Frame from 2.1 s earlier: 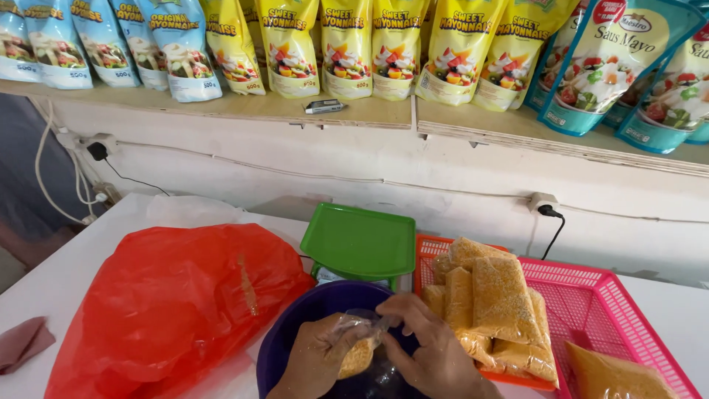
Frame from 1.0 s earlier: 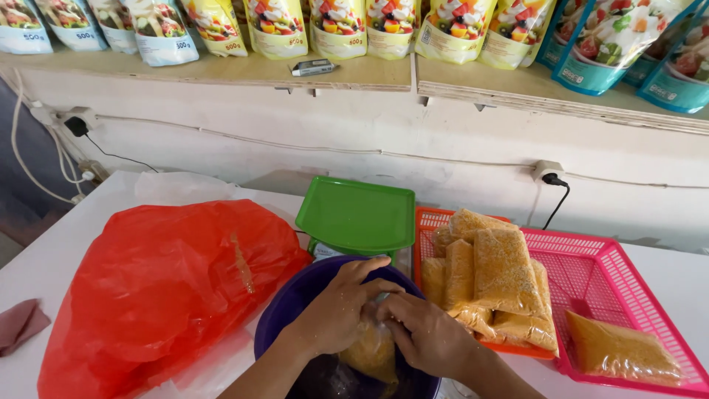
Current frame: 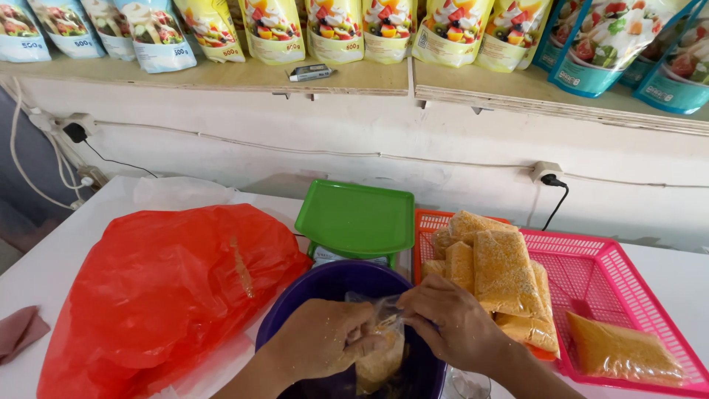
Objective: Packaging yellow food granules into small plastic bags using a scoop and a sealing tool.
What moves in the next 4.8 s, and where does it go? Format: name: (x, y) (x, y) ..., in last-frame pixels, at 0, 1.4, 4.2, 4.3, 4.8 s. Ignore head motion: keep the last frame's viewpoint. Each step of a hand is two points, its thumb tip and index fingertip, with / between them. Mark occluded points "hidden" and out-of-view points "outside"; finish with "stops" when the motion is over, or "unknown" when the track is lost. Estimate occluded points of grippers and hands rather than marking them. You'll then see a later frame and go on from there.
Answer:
small clear bag of yellow granules: (378, 347) (351, 351) (388, 292) (401, 287) (408, 302)
left hand: (380, 345)/(361, 339) (316, 311)/(317, 315) (391, 263)/(387, 257) (392, 280)/(384, 238) (394, 357)/(402, 307)
right hand: (408, 323)/(411, 318) (392, 348)/(400, 343) (376, 340)/(388, 282) (395, 333)/(398, 284) (437, 292)/(425, 275)

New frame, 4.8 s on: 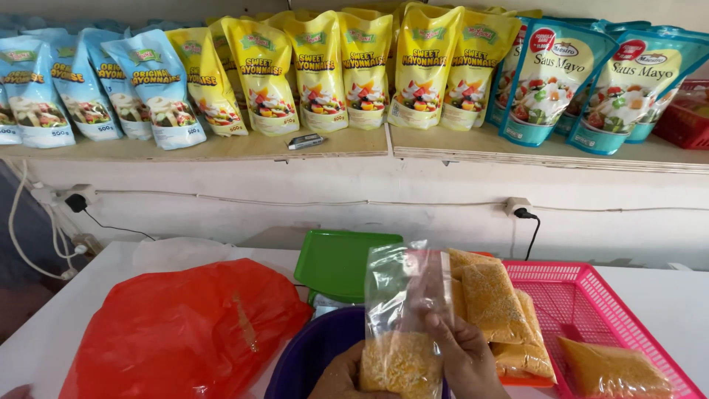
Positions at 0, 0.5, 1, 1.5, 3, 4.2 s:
small clear bag of yellow granules: (404, 338) (397, 346) (388, 361) (385, 369) (394, 379) (360, 370)
left hand: (396, 391)/(399, 343) (377, 338)/(383, 316) (377, 333)/(379, 329) (357, 337)/(362, 328) (348, 374)/(343, 362) (329, 361)/(339, 358)
right hand: (429, 326)/(417, 311) (443, 315)/(424, 311) (446, 333)/(427, 319) (446, 342)/(432, 318) (447, 374)/(447, 366) (390, 359)/(382, 359)

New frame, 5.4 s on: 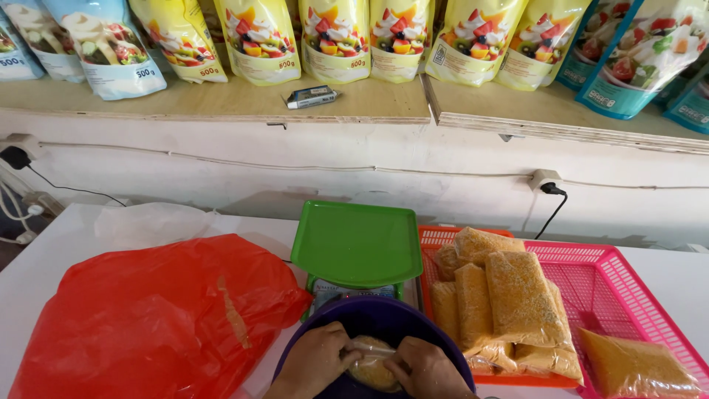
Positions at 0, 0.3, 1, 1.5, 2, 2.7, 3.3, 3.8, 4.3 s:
small clear bag of yellow granules: (373, 364) (375, 365) (375, 361) (390, 370) (389, 369) (399, 385) outside outside outside
small metal stapler: hidden hidden hidden hidden hidden outside (502, 379) (461, 386) (472, 379)
left hand: (357, 358)/(345, 352) (358, 360)/(361, 337) (351, 347)/(347, 342) (386, 366)/(383, 332) (377, 362)/(376, 358) (395, 372)/(388, 372) (404, 386)/(404, 388) (419, 396)/(413, 392) outside/(417, 397)
right hand: (387, 367)/(401, 364) (389, 360)/(393, 339) unknown

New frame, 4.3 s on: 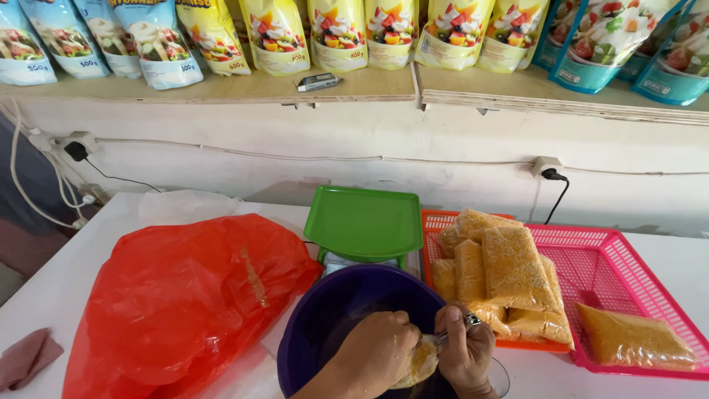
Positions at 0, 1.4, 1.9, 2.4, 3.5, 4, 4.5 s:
small clear bag of yellow granules: (420, 360) (412, 343) (406, 347) (406, 360) (412, 365) (399, 346) (407, 337)
small metal stapler: (455, 329) (438, 321) (477, 304) (451, 317) (453, 321) (466, 307) (446, 317)
left hand: (410, 355)/(406, 347) (398, 334)/(391, 333) (403, 325)/(404, 315) (412, 332)/(410, 330) (420, 340)/(412, 340) (401, 330)/(400, 327) (399, 324)/(397, 313)
right hand: (454, 308)/(442, 327) (435, 322)/(431, 314) (452, 305)/(452, 300) (464, 290)/(437, 307) (459, 289)/(438, 315) (435, 299)/(428, 288) (426, 316)/(429, 309)

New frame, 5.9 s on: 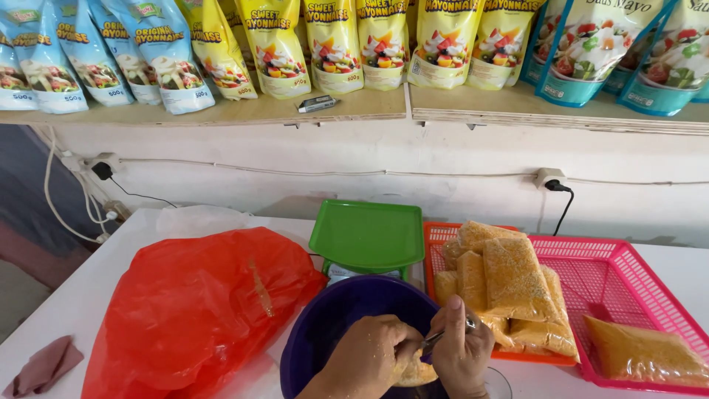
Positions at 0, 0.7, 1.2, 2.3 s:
small clear bag of yellow granules: (413, 366) (409, 358) (390, 349) (376, 341)
small metal stapler: (448, 335) (466, 320) (429, 341) hidden
left hand: (414, 349)/(415, 344) (401, 336)/(396, 330) (375, 333)/(369, 329) (346, 394)/outside
right hand: (458, 300)/(438, 324) (487, 290)/(462, 308) (424, 347)/(423, 331) outside/(424, 383)

